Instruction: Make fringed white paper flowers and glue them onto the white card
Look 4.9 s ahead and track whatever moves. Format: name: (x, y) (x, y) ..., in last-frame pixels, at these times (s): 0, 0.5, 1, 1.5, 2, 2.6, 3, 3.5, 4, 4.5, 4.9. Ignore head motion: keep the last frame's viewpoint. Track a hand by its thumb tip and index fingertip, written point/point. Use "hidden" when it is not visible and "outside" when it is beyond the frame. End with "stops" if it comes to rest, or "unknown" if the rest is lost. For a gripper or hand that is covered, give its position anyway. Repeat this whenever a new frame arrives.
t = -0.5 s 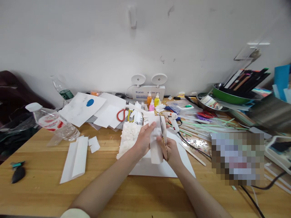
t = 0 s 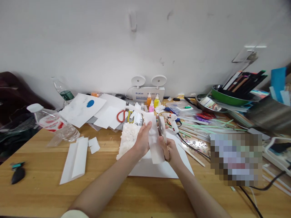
gold scissors: (164, 143) (166, 143) (165, 145) (168, 140) (157, 153) (155, 150) (154, 150) stops
long folded white tissue paper: (155, 138) (154, 140) (135, 124) (134, 121) (134, 117) (132, 114) (138, 117) stops
left hand: (154, 121)/(158, 116) (153, 122)/(159, 123) (131, 105)/(138, 103) unknown
right hand: (158, 137)/(161, 149) (162, 139)/(160, 152) (166, 141)/(155, 148) (169, 135)/(155, 141) (149, 151)/(145, 152) (149, 150)/(146, 151) (147, 148)/(145, 152) (148, 147)/(146, 151) (148, 146)/(146, 152) (149, 146)/(148, 154) (147, 148)/(148, 155)

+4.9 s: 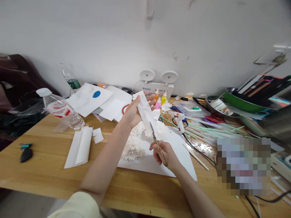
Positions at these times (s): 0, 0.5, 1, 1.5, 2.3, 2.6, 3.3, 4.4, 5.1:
gold scissors: (157, 145) (159, 147) (162, 144) (162, 143) (161, 141) (161, 142) (165, 143) (167, 142) (167, 141)
long folded white tissue paper: (145, 112) (148, 114) (154, 117) (155, 117) (155, 117) (155, 116) (160, 119) (162, 117) (164, 117)
left hand: (140, 95)/(148, 92) (143, 96)/(150, 92) (151, 101)/(160, 98) (154, 104)/(160, 98) (155, 104)/(162, 100) (155, 104)/(162, 101) (160, 107)/(168, 106) (163, 113)/(168, 113) (166, 112)/(170, 114)
right hand: (152, 144)/(151, 151) (154, 143)/(151, 151) (157, 141)/(152, 148) (157, 139)/(154, 147) (155, 139)/(153, 147) (154, 140)/(153, 146) (159, 138)/(155, 145) (160, 136)/(154, 145) (159, 136)/(161, 150)

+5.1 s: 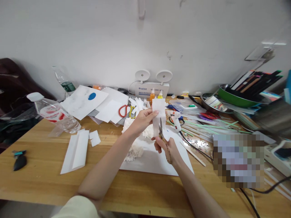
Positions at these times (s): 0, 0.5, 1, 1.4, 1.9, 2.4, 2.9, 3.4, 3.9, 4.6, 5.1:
left hand: (160, 111)/(165, 114) (160, 113)/(164, 113) (161, 114)/(163, 112) (163, 116)/(165, 117) (161, 114)/(164, 119) (162, 115)/(166, 118) (162, 115)/(165, 120) (161, 112)/(166, 113) (160, 111)/(166, 110) stops
right hand: (155, 136)/(158, 150) (157, 135)/(154, 142) (157, 135)/(154, 140) (157, 135)/(155, 144) (159, 133)/(154, 140) (158, 135)/(156, 143) (158, 134)/(157, 142) (158, 134)/(156, 142) (157, 134)/(156, 144) stops

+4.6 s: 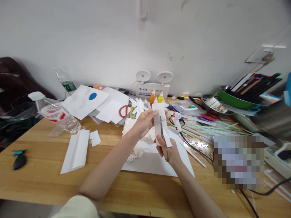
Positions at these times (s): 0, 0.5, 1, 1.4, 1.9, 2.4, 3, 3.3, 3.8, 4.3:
gold scissors: (163, 140) (163, 139) (165, 140) (167, 139) (167, 139) (166, 139) (165, 138) (165, 138) (169, 139) (169, 139)
long folded white tissue paper: (159, 120) (159, 120) (160, 121) (163, 126) (162, 127) (161, 127) (160, 127) (160, 127) (162, 133) (164, 133)
left hand: (160, 110)/(167, 110) (159, 110)/(166, 109) (160, 111)/(169, 112) (165, 114)/(173, 117) (164, 113)/(172, 116) (163, 113)/(171, 114) (162, 112)/(171, 112) (163, 112)/(171, 113) (167, 117)/(177, 121) (167, 119)/(177, 124)
right hand: (157, 134)/(156, 144) (156, 136)/(156, 145) (160, 134)/(156, 145) (161, 135)/(157, 143) (162, 134)/(156, 141) (160, 134)/(156, 142) (158, 134)/(162, 149) (159, 135)/(163, 153) (164, 133)/(162, 149) (164, 132)/(160, 143)

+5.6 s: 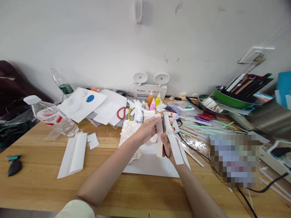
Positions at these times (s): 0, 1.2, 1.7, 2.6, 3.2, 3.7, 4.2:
gold scissors: (165, 137) (165, 137) (180, 134) (162, 142) (103, 111) (103, 113) (103, 113)
long folded white tissue paper: (160, 134) (149, 121) (137, 107) hidden hidden hidden hidden
left hand: (161, 117)/(170, 118) (147, 108)/(154, 108) (139, 89)/(142, 92) (172, 164)/(169, 142) (109, 114)/(103, 107) (138, 106)/(134, 106) (137, 106)/(136, 105)
right hand: (160, 134)/(164, 153) (162, 135)/(156, 143) (181, 130)/(168, 136) (158, 142)/(155, 151) (159, 137)/(156, 133) (162, 135)/(158, 132) (164, 134)/(161, 130)

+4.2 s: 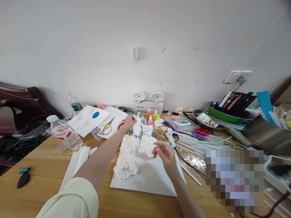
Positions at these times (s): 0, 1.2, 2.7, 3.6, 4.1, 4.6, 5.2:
small white paper strip: (138, 121) (140, 157) stops
left hand: (136, 121)/(136, 121) (142, 157)/(142, 158) (140, 156)/(142, 157) (141, 157)/(145, 157) (141, 158)/(145, 152) (142, 157)/(144, 158) (140, 157)/(140, 157)
right hand: (157, 149)/(155, 145) (145, 157)/(146, 158) (143, 160)/(144, 159) (144, 158)/(145, 156) (144, 157)/(145, 153) (144, 157)/(145, 156) (145, 157)/(145, 156)

